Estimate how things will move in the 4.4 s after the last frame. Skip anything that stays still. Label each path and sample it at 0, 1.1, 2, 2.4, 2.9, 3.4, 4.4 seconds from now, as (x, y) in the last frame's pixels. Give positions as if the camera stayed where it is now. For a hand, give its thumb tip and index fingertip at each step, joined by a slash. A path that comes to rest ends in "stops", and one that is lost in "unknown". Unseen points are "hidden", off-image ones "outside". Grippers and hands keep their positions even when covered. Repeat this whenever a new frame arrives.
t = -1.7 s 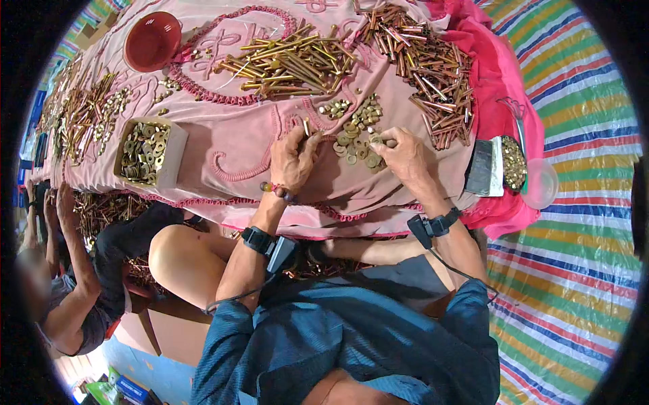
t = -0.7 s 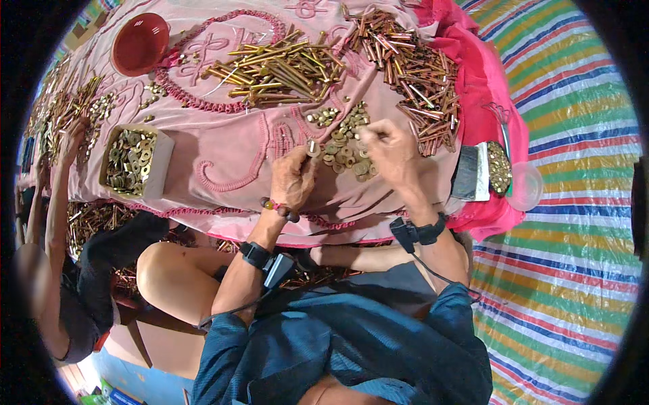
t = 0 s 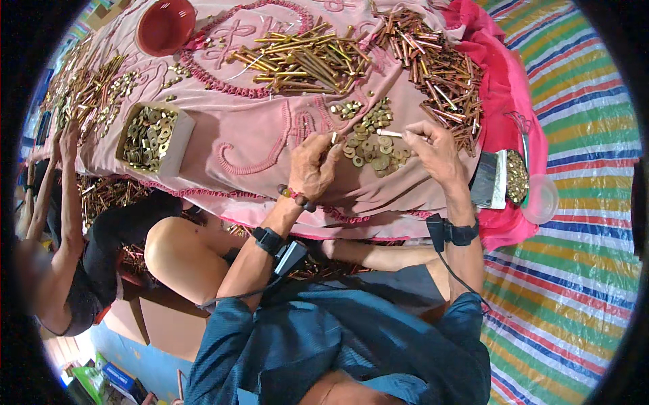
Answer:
copper anchor sleeve: (390, 134) (341, 141) (341, 133) hidden hidden hidden hidden
left hand: (339, 146)/(341, 138) (338, 152)/(341, 133) (335, 144)/(330, 145) (335, 151)/(334, 143) stops
right hand: (406, 135)/(406, 133) (329, 145)/(334, 135) (350, 120)/(349, 113) (341, 138)/(332, 126) (343, 136)/(339, 116) (333, 141)/(337, 128) (324, 142)/(341, 132)

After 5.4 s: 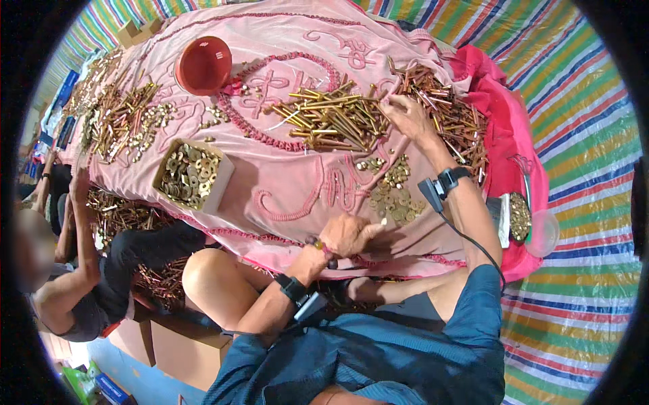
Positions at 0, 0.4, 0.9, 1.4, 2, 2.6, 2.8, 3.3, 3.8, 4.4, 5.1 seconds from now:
pile of long gold bolts: (331, 118) (324, 121) (318, 118) (314, 137) (320, 133) (321, 136) (325, 138) (319, 146) (321, 146) (326, 155) (313, 160)
left hand: (379, 226)/(366, 233) (367, 204)/(361, 200) (323, 151)/(311, 136) (314, 171)/(304, 162) (338, 180)/(335, 148) (338, 184)/(331, 155) (330, 187)/(325, 164) (329, 193)/(330, 170) (334, 189)/(327, 172) (335, 195)/(332, 154) (360, 209)/(361, 198)
right hand: (379, 109)/(387, 100) (325, 105)/(333, 99) (328, 139)/(328, 122) (348, 133)/(346, 126) (354, 99)/(337, 86) (364, 130)/(359, 122) (350, 112)/(349, 112) (324, 89)/(322, 88) (326, 106)/(331, 109) (359, 101)/(359, 104) (363, 135)/(362, 140)

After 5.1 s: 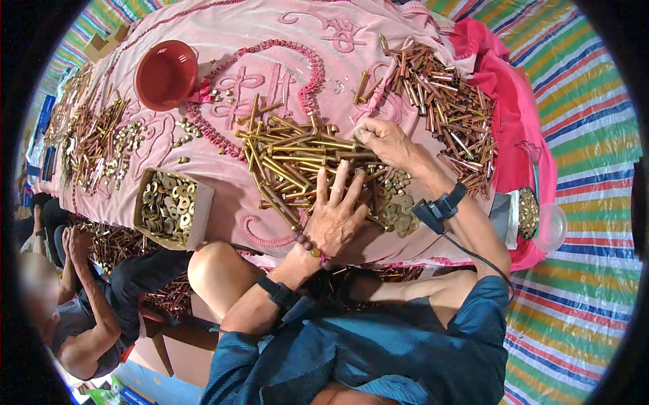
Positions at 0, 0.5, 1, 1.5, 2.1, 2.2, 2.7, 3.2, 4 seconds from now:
pile of long gold bolts: (304, 162) (312, 154) (318, 157) (318, 154) (314, 152) (313, 158) stops
gold bolt: hidden hidden hidden hidden hidden (326, 164) (358, 238) (372, 218) hidden
left hand: (360, 220)/(361, 206) (355, 219)/(362, 199) (314, 173)/(304, 163) (318, 176)/(308, 162) (319, 175)/(312, 157) (339, 199)/(337, 180) (364, 244)/(363, 235) (373, 230)/(371, 220) (381, 222)/(385, 211)
right hand: (359, 133)/(357, 136) (356, 87)/(360, 85) (368, 105)/(373, 101) (340, 128)/(336, 121) (379, 151)/(377, 145) (388, 178)/(388, 169) (397, 196)/(393, 187) (388, 211)/(382, 203) (385, 171)/(391, 173)

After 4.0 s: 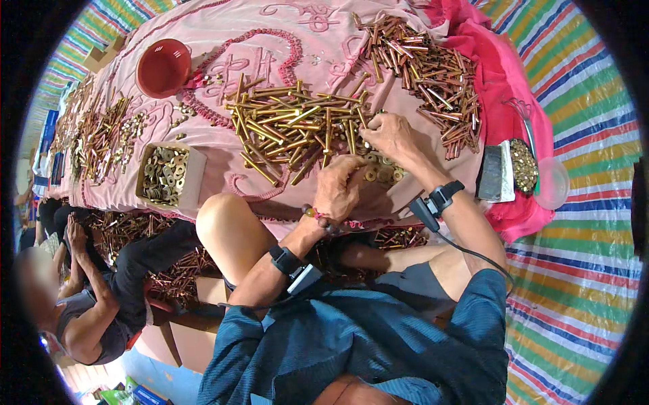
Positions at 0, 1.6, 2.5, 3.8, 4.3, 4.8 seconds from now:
copper anchor sleeve: hidden hidden (422, 114) (381, 169) (383, 143) (370, 165)
left hand: (360, 173)/(363, 163) (362, 183)/(361, 177) (362, 182)/(362, 174) stops
right hand: (363, 129)/(371, 132) (376, 162)/(380, 157) (421, 125)/(424, 120) (375, 177)/(372, 165) (382, 155)/(387, 111) (372, 170)/(365, 143)

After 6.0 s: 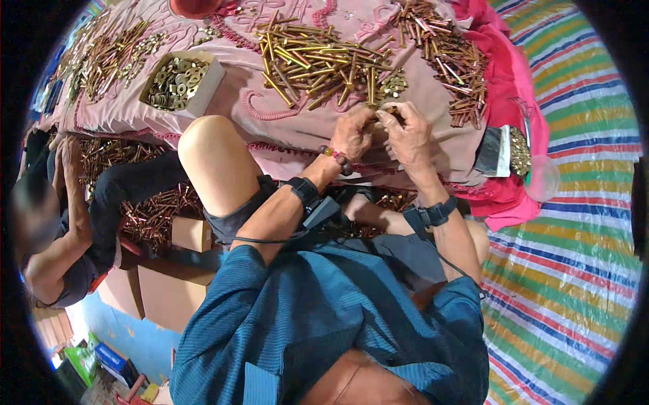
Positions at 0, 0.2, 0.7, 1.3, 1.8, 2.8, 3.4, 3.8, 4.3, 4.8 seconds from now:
left hand: (372, 125)/(373, 118) (370, 122)/(374, 112) (377, 117)/(374, 106) (369, 114)/(369, 107) (366, 113)/(364, 105) (369, 112)/(358, 106) (369, 110)/(356, 108) (365, 113)/(354, 103) stops
right hand: (379, 113)/(385, 109) (377, 107)/(382, 106) (375, 102)/(382, 99) (370, 97)/(383, 99) (364, 89)/(371, 89) (377, 86)/(384, 91) (373, 89)/(384, 97) (374, 89)/(377, 94) (376, 90)/(379, 92) (378, 90)/(382, 95)

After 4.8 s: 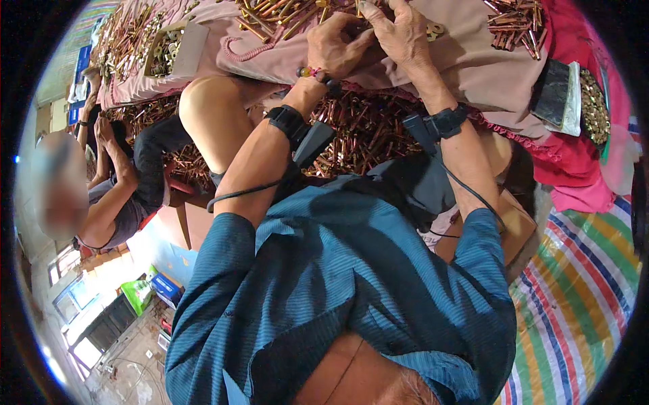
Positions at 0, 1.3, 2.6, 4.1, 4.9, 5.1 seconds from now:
left hand: (374, 34)/(359, 21) (384, 34)/(368, 22) (382, 29)/(367, 24) (374, 29)/(365, 21) (375, 29)/(368, 21) (380, 30)/(375, 21)
right hand: (365, 1)/(386, 9) (374, 4)/(388, 10) (375, 4)/(386, 5) (372, 8)/(388, 10) (376, 8)/(390, 12) (378, 10)/(396, 16)

